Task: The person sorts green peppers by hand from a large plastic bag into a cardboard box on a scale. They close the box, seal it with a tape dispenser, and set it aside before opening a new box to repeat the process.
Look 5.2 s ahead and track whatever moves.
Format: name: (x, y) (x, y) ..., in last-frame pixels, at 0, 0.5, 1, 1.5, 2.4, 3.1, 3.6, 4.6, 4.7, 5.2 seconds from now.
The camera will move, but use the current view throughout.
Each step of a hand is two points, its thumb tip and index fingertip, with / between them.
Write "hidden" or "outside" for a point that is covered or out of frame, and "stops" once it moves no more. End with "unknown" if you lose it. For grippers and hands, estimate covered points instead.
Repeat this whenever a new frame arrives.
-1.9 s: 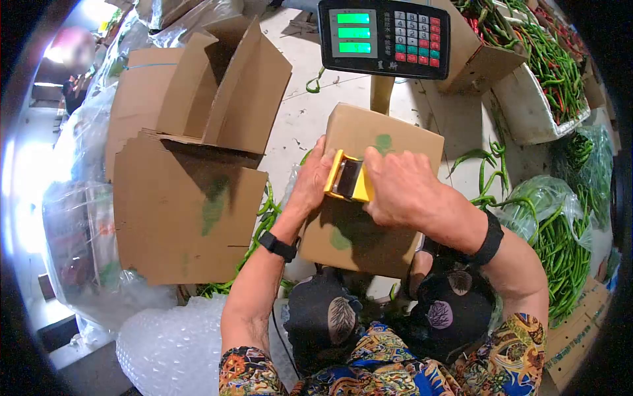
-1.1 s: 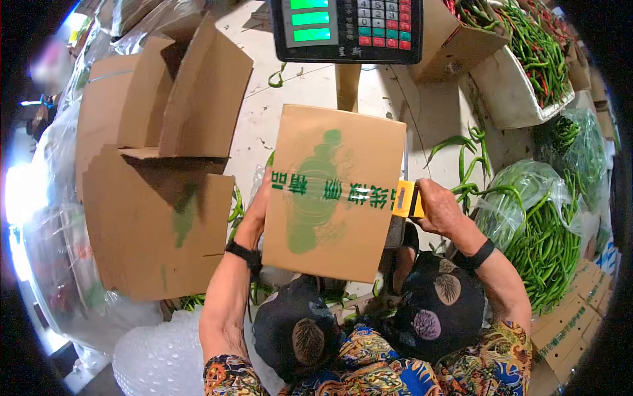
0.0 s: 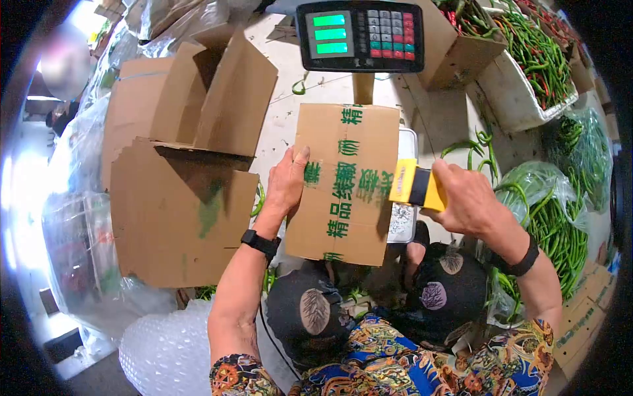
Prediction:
cardboard box with green-printed tape: (342, 184) (346, 179) (350, 182) (379, 190) (364, 200) (358, 189) (364, 187) (362, 216) (352, 219) (347, 228)
yellow tape dispenser: (418, 186) (440, 201) (431, 181) (506, 165) (419, 185) (438, 140) (430, 149) (435, 204) (412, 214) (367, 215)
small piece of bubble wrap: (286, 209) (286, 209) (286, 209) (286, 209) (286, 209) (263, 260) (242, 270) stops
left hand: (304, 149)/(300, 147) (302, 148)/(303, 156) (314, 150)/(310, 150) (418, 185)/(393, 131) (297, 186)/(305, 190) (266, 248)/(264, 239) (293, 161)/(307, 160) (307, 176)/(292, 156) (307, 183)/(291, 160) (327, 214)/(343, 214)
right hand: (433, 203)/(441, 176) (452, 211)/(454, 194) (402, 186)/(404, 180) (507, 150)/(502, 153) (417, 172)/(413, 161) (440, 121)/(435, 128) (434, 133)/(427, 127) (427, 223)/(439, 175) (406, 240)/(421, 192) (370, 245)/(374, 197)

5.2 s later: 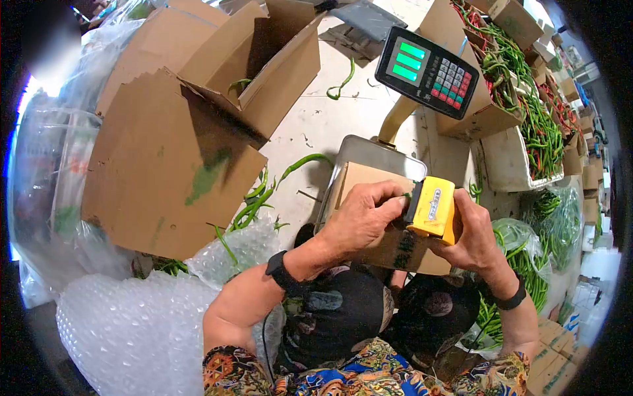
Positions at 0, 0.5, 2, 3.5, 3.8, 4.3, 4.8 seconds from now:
yellow tape dispenser: (431, 211) (414, 213) (378, 212) (471, 242) (456, 245) (437, 248) (431, 249)
left hand: (403, 202)/(408, 207) (383, 200)/(385, 200) (321, 209)/(322, 205) (370, 176)/(357, 149) (365, 168)/(352, 142) (362, 159)/(345, 137) (359, 160)/(340, 141)
right hand: (426, 238)/(442, 197) (420, 239)/(434, 201) (391, 232)/(394, 198) (477, 252)/(485, 231) (459, 252)/(467, 234) (441, 257)/(449, 246) (441, 258)/(445, 248)

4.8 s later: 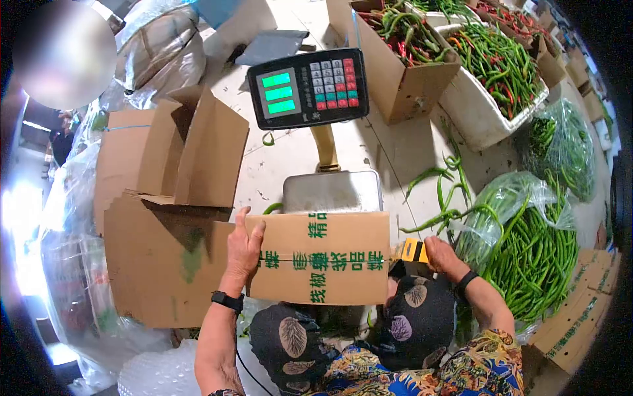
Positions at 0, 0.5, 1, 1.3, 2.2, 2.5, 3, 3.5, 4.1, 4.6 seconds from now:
cardboard box with green-printed tape: (318, 257) (316, 260) (313, 260) (315, 259) (300, 252) stops
yellow tape dispenser: (414, 251) (434, 244) (432, 241) (429, 245) (433, 269) hidden hidden hidden hidden hidden
open cardboard box of green peppers: (193, 153) (193, 153) (193, 153) (193, 153) (212, 145) (237, 162) (236, 171) (170, 178) (393, 95) (484, 168)
left hand: (261, 222)/(248, 208) (262, 224)/(246, 211) (262, 224)/(250, 213) (262, 226)/(253, 213) (222, 206)/(216, 204) (211, 207)/(201, 200) (205, 239)/(205, 232) (163, 281)/(165, 266) (274, 376)/(281, 355) (416, 322)/(427, 289)
right hand: (430, 256)/(429, 245) (396, 248)/(396, 241) (398, 248)/(388, 236) (394, 251)/(392, 244) (431, 267)/(433, 260) (369, 210)/(379, 204) (227, 197)/(258, 199) (192, 189)/(210, 191) (559, 297)/(558, 268) (568, 297)/(562, 281)

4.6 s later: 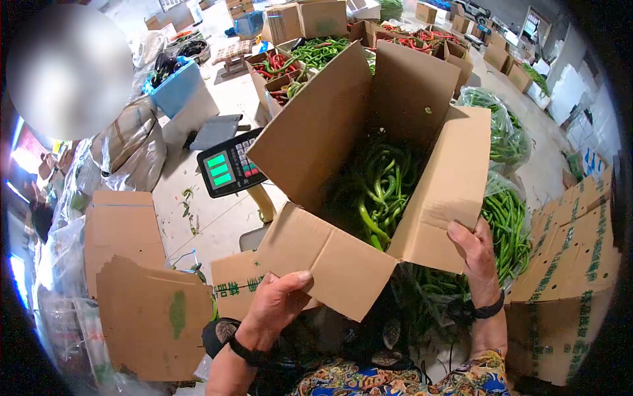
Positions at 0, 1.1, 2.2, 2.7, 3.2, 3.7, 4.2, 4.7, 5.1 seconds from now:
cardboard box with green-printed tape: (237, 282) (237, 282) (237, 282) (237, 282) (237, 282) (237, 282) (237, 282) (259, 282) (208, 269)
open cardboard box of green peppers: (371, 178) (480, 116) (382, 82) (359, 78) (380, 75) (392, 75) (379, 69) stops
left hand: (305, 276)/(311, 257) (422, 154)/(418, 146) (394, 124)/(399, 123) (394, 168)/(394, 166) (345, 207)/(348, 206) (258, 183)/(265, 175) (142, 283)/(144, 278) (228, 301)/(222, 289) (196, 312)/(206, 301)
right hand: (453, 225)/(444, 218) (527, 171)/(519, 162) (413, 120)/(421, 126) (385, 97)/(384, 95) (388, 99)/(389, 99) (384, 100)/(381, 111) (315, 244)/(320, 242) (294, 276)/(303, 272) (224, 254)/(224, 227)

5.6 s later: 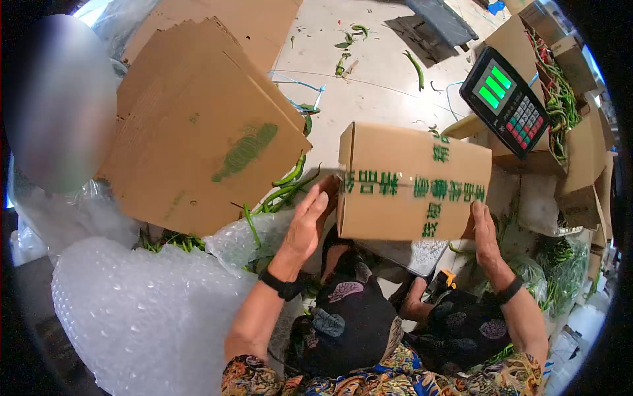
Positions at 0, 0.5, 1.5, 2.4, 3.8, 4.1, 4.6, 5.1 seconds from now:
cardboard box with green-printed tape: (413, 183) (411, 171) (413, 177) (348, 38) stops
plain cardboard box with green smudges: (213, 141) (213, 141) (213, 141) (213, 141) (297, 168) (398, 234) (464, 281) (477, 267)
left hand: (323, 195)/(328, 180) (328, 192)/(329, 190) (341, 186)/(338, 178) (353, 149)/(332, 121) (221, 223)/(237, 196) (461, 372)/(471, 373) (526, 210)/(523, 135) (489, 196)/(491, 153)
right hand: (478, 200)/(470, 205) (482, 196)/(469, 190) (482, 198)/(470, 195) (392, 103)/(401, 89) (522, 282)/(524, 260) (512, 374)/(543, 329) (468, 353)/(482, 300) (532, 304)/(528, 294)

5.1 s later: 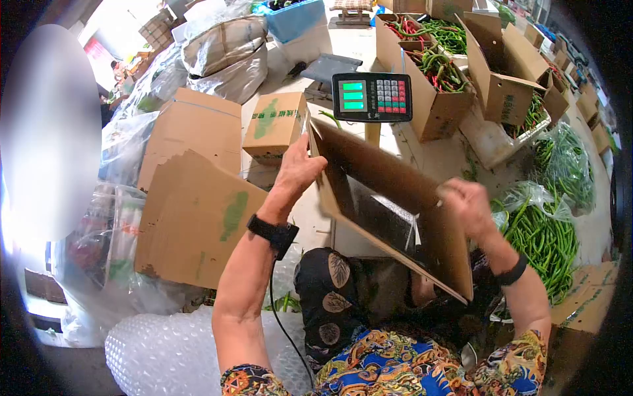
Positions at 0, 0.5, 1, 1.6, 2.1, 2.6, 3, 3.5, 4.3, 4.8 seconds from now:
yellow tape dispenser: (442, 256) (442, 256) (442, 256) (442, 256) (442, 256) (442, 256) (442, 256) (441, 257) (497, 221) (478, 169)
plain cardboard box with green smudges: (391, 208) (390, 210) (382, 203) (386, 206) (387, 205) (390, 208) (376, 209) (379, 213) (380, 211) (388, 206)
left hand: (319, 159)/(316, 141) (365, 216)/(347, 167) (294, 191)/(303, 171) (332, 168)/(314, 158) (348, 163)/(342, 153) (347, 162)/(344, 153) (343, 166)/(343, 158) (347, 160)/(344, 157) stops
right hand: (444, 192)/(441, 191) (384, 191)/(373, 166) (380, 205)/(351, 188) (408, 194)/(417, 159) (417, 214)/(408, 170) (434, 194)/(444, 166) (471, 251)/(467, 251) (452, 260)/(456, 252) (504, 221)/(497, 212) (475, 194)/(488, 153)

